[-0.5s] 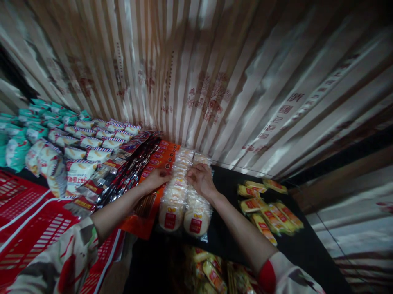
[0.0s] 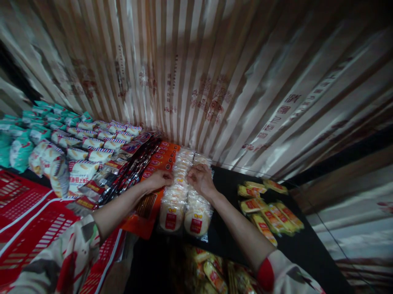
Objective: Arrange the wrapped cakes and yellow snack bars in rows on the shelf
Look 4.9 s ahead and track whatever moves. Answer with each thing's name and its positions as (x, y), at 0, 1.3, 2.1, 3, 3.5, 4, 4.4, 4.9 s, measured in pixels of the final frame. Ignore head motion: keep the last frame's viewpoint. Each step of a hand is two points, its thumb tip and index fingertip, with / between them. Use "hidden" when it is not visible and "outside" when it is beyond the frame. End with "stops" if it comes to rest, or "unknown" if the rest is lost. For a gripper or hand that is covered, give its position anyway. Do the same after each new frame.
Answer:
left hand: (175, 183)/(172, 183) (172, 178)/(168, 179) (172, 184)/(171, 185) (169, 185)/(165, 188) (168, 190)/(167, 192) (169, 188)/(168, 192) (169, 188)/(168, 190) (166, 200)/(162, 203)
right hand: (187, 178)/(189, 178) (187, 181)/(188, 183) (186, 182)/(187, 181) (186, 186)/(188, 188) (186, 186)/(188, 188) (184, 190)/(187, 187) (184, 194)/(186, 193) (184, 194)/(186, 194)

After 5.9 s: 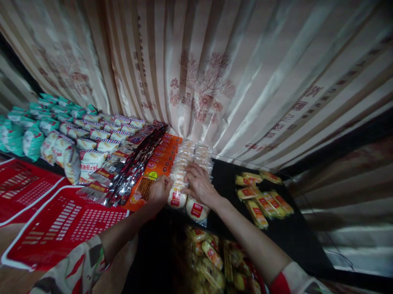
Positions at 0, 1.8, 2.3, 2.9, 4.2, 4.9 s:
left hand: (171, 182)/(169, 185) (200, 144)/(204, 144) stops
right hand: (182, 190)/(186, 184) (212, 150)/(210, 149) (210, 148)/(211, 148) (211, 146)/(212, 147) (210, 148)/(210, 149) (211, 152)/(211, 154)

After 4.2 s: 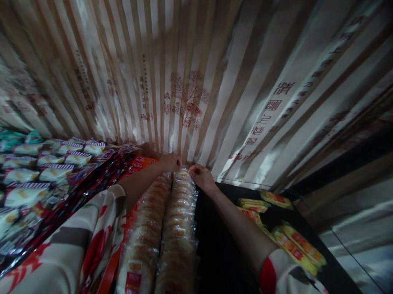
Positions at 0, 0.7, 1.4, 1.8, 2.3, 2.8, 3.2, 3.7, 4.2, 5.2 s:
left hand: (179, 168)/(181, 167) (179, 166)/(182, 168) (180, 174)/(181, 173) (179, 174)/(180, 173) (178, 175)/(179, 175) (180, 173)/(179, 174) (179, 180)/(178, 178) (176, 180)/(177, 179) (177, 179)/(177, 179) (176, 184)/(174, 183)
right hand: (189, 170)/(190, 171) (190, 177)/(191, 179) (192, 175)/(192, 178) (192, 185)/(195, 191) (190, 184)/(190, 187) (190, 183)/(190, 187) (190, 182)/(190, 186) (192, 187)/(195, 190) (190, 190)/(190, 193) (190, 187)/(190, 190)

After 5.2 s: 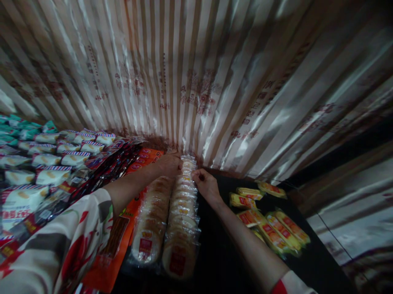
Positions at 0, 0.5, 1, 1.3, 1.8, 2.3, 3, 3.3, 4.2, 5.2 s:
left hand: (181, 171)/(179, 171) (179, 170)/(179, 171) (178, 170)/(179, 171) (179, 171)/(178, 171) (183, 181)/(181, 183) (183, 182)/(179, 184) (182, 182)/(180, 184) (181, 183)/(180, 184) (181, 182)/(180, 183) (181, 191)/(178, 189)
right hand: (194, 174)/(193, 177) (195, 178)/(199, 179) (192, 183)/(194, 185) (193, 181)/(193, 183) (192, 179)/(193, 183) (193, 189)/(196, 191) (193, 187)/(193, 190) (192, 186)/(192, 188) (190, 195)/(190, 198) (191, 190)/(191, 193)

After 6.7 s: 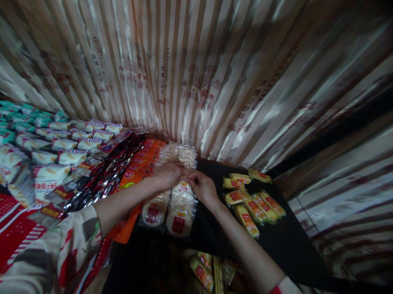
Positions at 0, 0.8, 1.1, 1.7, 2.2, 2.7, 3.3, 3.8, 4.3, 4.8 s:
left hand: (185, 176)/(183, 178) (180, 184)/(178, 186) (182, 183)/(180, 185) (182, 183)/(179, 185) (181, 183)/(179, 184) (182, 184)/(180, 186) (182, 194)/(177, 195) (179, 200)/(175, 200) (157, 229)/(156, 213) (164, 230)/(154, 210)
right hand: (189, 180)/(189, 181) (191, 191)/(193, 194) (193, 188)/(192, 191) (194, 193)/(197, 201) (192, 196)/(191, 200) (192, 192)/(190, 196) (192, 215)/(198, 215) (184, 227)/(190, 229) (186, 218)/(190, 218) (185, 218)/(189, 216)

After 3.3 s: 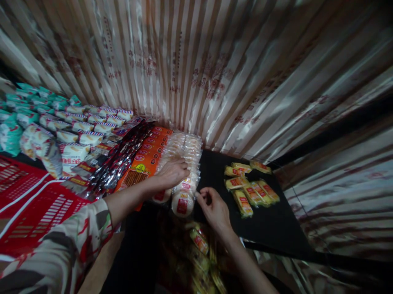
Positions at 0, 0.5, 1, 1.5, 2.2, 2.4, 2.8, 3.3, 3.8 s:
left hand: (188, 176)/(183, 177) (186, 181)/(182, 181) (166, 202)/(166, 189) (171, 204)/(164, 187) (179, 199)/(165, 183) (179, 199)/(167, 184) (178, 197)/(168, 183) stops
right hand: (197, 193)/(201, 194) (189, 202)/(194, 205) (191, 196)/(194, 197) (190, 195)/(194, 195) (190, 196)/(195, 194) (191, 187)/(199, 176) (180, 155)/(186, 147) (173, 148)/(177, 138) (177, 144)/(179, 137)

